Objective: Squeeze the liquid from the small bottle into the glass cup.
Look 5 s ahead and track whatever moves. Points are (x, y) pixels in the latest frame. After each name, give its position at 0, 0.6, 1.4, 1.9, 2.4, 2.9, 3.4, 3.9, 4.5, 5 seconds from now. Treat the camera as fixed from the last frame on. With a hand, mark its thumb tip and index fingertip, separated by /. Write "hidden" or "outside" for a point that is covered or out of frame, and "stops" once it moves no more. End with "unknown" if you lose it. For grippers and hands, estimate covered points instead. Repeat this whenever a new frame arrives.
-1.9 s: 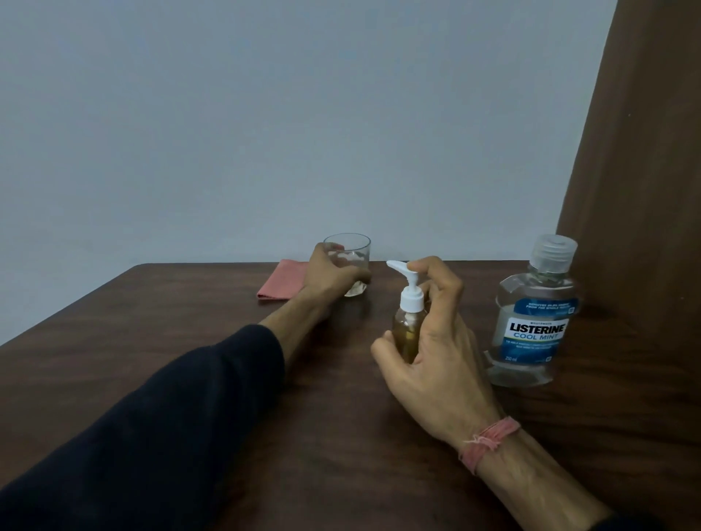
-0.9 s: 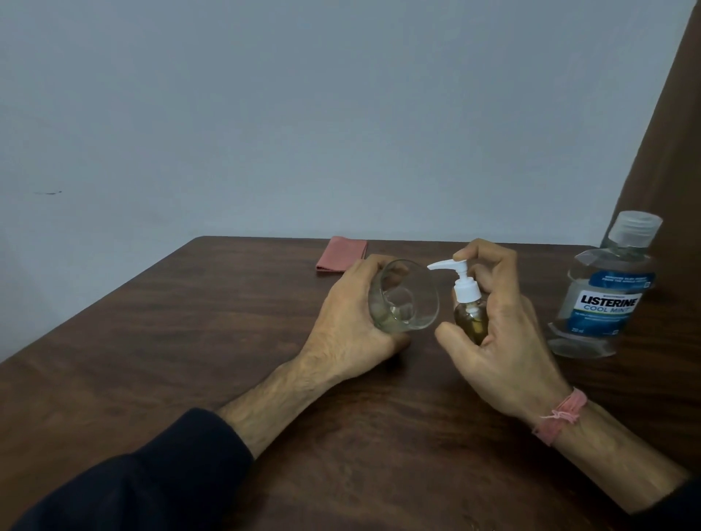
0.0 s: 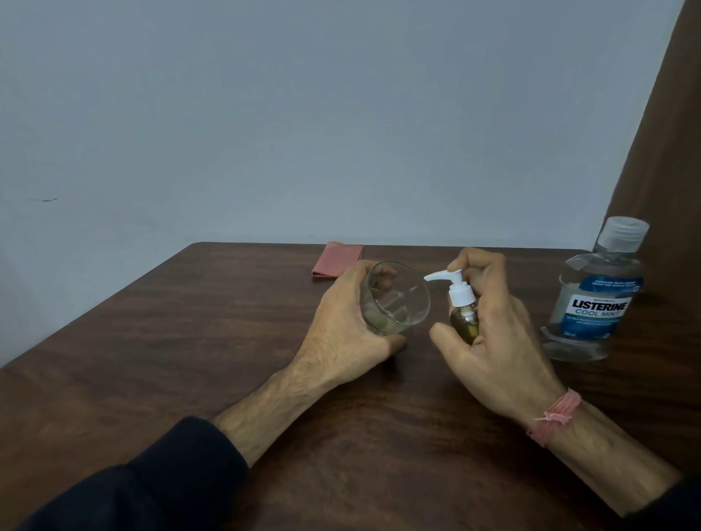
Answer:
clear drinking glass: (393, 299) (396, 300) (401, 302) (393, 318) (391, 319) (395, 310) (405, 266) (407, 237) (399, 235) (399, 235)
small pump bottle of yellow liquid: (464, 317) (467, 319) (498, 323) (501, 321) (513, 327) (504, 320) (488, 304) (488, 295) (489, 298) (491, 286)
left hand: (408, 336)/(390, 269) (409, 339)/(394, 272) (427, 339)/(397, 274) (442, 341)/(382, 270) (391, 331)/(373, 282) (387, 312)/(390, 296) (395, 251)/(397, 245) (398, 227)/(395, 219) (455, 364)/(469, 314) (495, 321)/(474, 297)
right hand: (438, 326)/(449, 270) (443, 328)/(453, 270) (474, 283)/(497, 255) (472, 279)/(505, 253) (480, 316)/(519, 246) (473, 319)/(490, 258) (462, 305)/(484, 244) (457, 300)/(482, 248) (463, 302)/(487, 247) (496, 258)/(482, 224)

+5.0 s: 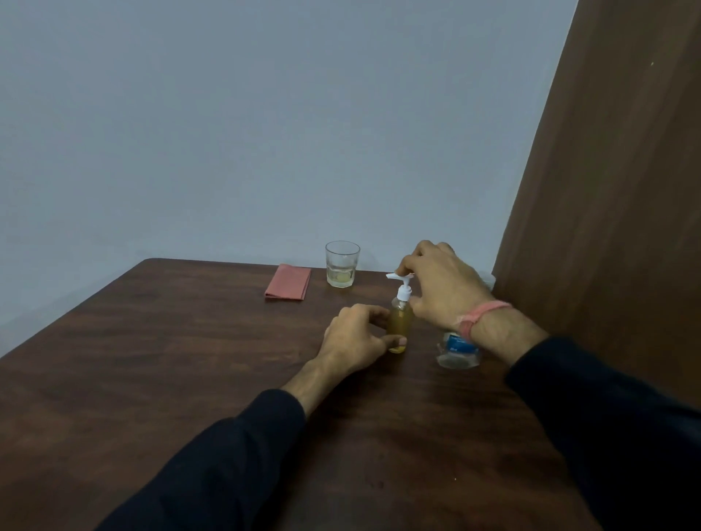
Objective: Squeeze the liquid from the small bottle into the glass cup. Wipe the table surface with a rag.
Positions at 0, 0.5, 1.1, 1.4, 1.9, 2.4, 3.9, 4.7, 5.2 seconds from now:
small pump bottle of yellow liquid: (401, 316) (399, 276) (400, 257) stops
Listerine mouthwash bottle: (463, 337) (463, 337) (463, 337) (463, 337) (471, 324) (471, 307) (455, 258) stops
left hand: (406, 340)/(394, 320) (403, 294)/(393, 281) (399, 282)/(388, 265) (398, 308)/(400, 281) (455, 361)/(444, 325) (452, 334)/(447, 317) (429, 298)/(424, 286) (290, 312)/(273, 293) (282, 285)/(276, 283)
right hand: (406, 295)/(398, 268) (426, 248)/(397, 226) (444, 260)/(407, 214) (466, 310)/(444, 268) (474, 371)/(461, 325) (461, 342)/(460, 321) (453, 299)/(461, 286) (420, 356)/(403, 346) (416, 359)/(398, 346)

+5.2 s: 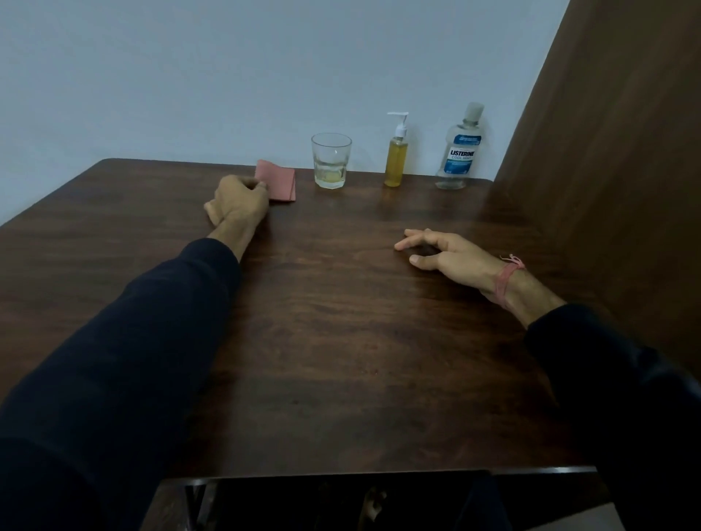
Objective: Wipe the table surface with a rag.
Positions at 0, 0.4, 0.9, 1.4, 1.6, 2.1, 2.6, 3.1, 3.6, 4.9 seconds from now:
folded pink rag: (276, 182) (303, 209) (424, 253) (351, 375) (461, 359) (290, 366) (425, 307) (455, 246) (354, 325) (336, 277)
left hand: (263, 184)/(257, 183) (329, 220)/(331, 219) (378, 229)/(379, 251) (355, 211)/(361, 232) (355, 211)/(363, 234) (348, 206)/(358, 231) (349, 208)/(357, 229) (335, 200)/(344, 221) (336, 206)/(343, 221) (326, 263)/(326, 224)
right hand: (413, 259)/(395, 245) (394, 266)/(396, 228) (464, 282)/(424, 250) (372, 438)/(327, 353) (493, 419)/(439, 336) (279, 418)/(262, 350) (418, 348)/(413, 282) (439, 274)/(440, 235) (373, 359)/(344, 314) (293, 294)/(330, 255)

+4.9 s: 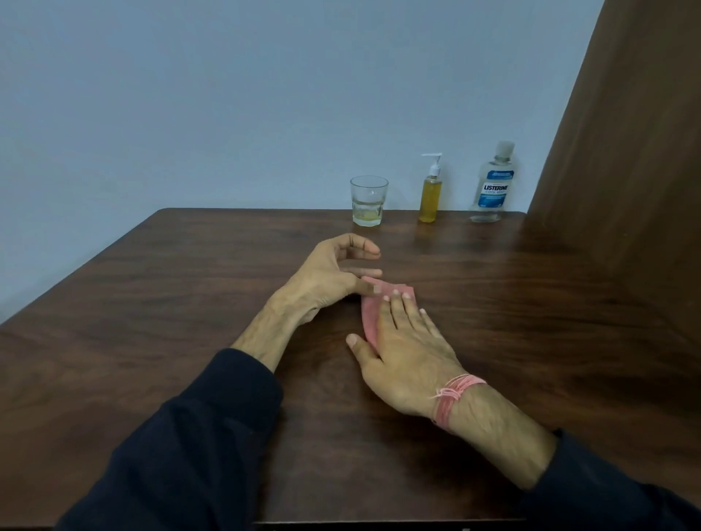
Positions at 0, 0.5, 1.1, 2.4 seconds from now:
folded pink rag: (388, 310) (399, 322) (398, 320) (321, 217)
left hand: (376, 297)/(375, 258) (378, 290)/(374, 253) (378, 297)/(373, 259) (314, 214)/(311, 208)
right hand: (351, 326)/(381, 288) (401, 296)/(401, 282) (399, 275)/(396, 270) (328, 229)/(326, 230)

